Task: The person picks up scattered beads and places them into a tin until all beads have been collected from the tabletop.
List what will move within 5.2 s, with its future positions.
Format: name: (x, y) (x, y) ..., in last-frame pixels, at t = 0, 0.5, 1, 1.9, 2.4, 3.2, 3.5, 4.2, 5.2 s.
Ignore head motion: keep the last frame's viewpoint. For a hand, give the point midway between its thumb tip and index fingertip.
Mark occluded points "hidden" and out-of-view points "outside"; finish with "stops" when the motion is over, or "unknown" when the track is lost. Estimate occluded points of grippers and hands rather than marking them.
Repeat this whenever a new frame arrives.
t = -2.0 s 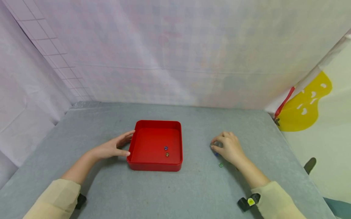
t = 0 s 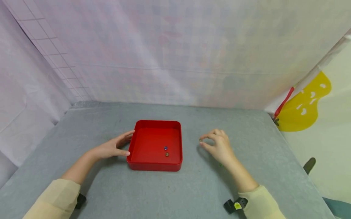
amber glass bead: (201, 141) (196, 140) (191, 139) (178, 142) (174, 144) (171, 153) stops
right hand: (205, 140) (200, 140) (195, 139) (183, 142) (178, 144) (176, 144) (177, 145) (181, 146) (189, 146)

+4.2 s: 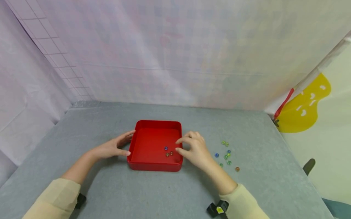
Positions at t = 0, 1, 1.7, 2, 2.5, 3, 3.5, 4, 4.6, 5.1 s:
right hand: (181, 146) (189, 146) (197, 148) (201, 148) (207, 148) (212, 148) (218, 148) (221, 150) (221, 153) (221, 154)

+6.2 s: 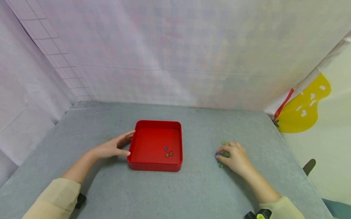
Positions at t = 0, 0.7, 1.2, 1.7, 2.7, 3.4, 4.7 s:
blue glass bead: (217, 154) (216, 151) (213, 149) (209, 147) (197, 144) (187, 144) (174, 145)
right hand: (220, 155) (220, 152) (218, 150) (213, 147) (201, 144) (192, 144) (180, 144)

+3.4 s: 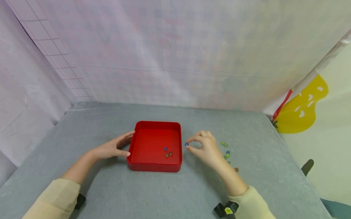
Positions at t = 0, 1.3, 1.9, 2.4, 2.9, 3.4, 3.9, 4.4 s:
blue glass bead: (186, 144) (173, 145) (171, 145) (170, 150) (168, 156) stops
right hand: (191, 144) (179, 144) (177, 145) (177, 144) (181, 144) (186, 143) (192, 144) (199, 146)

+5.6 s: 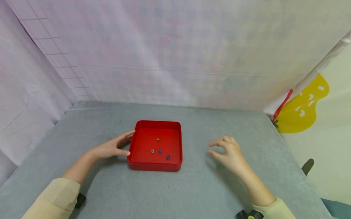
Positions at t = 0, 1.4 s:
right hand: (213, 148) (223, 160)

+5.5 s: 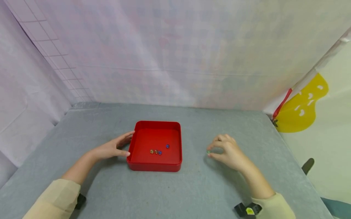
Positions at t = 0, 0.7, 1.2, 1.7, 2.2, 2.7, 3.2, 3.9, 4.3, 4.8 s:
green glass bead: (208, 152) (201, 148) (196, 147) (189, 145) (184, 144) (178, 148) (173, 148) (171, 146) (170, 147) (168, 153)
right hand: (212, 152) (205, 148) (200, 147) (193, 145) (188, 145) (182, 147) (177, 148) stops

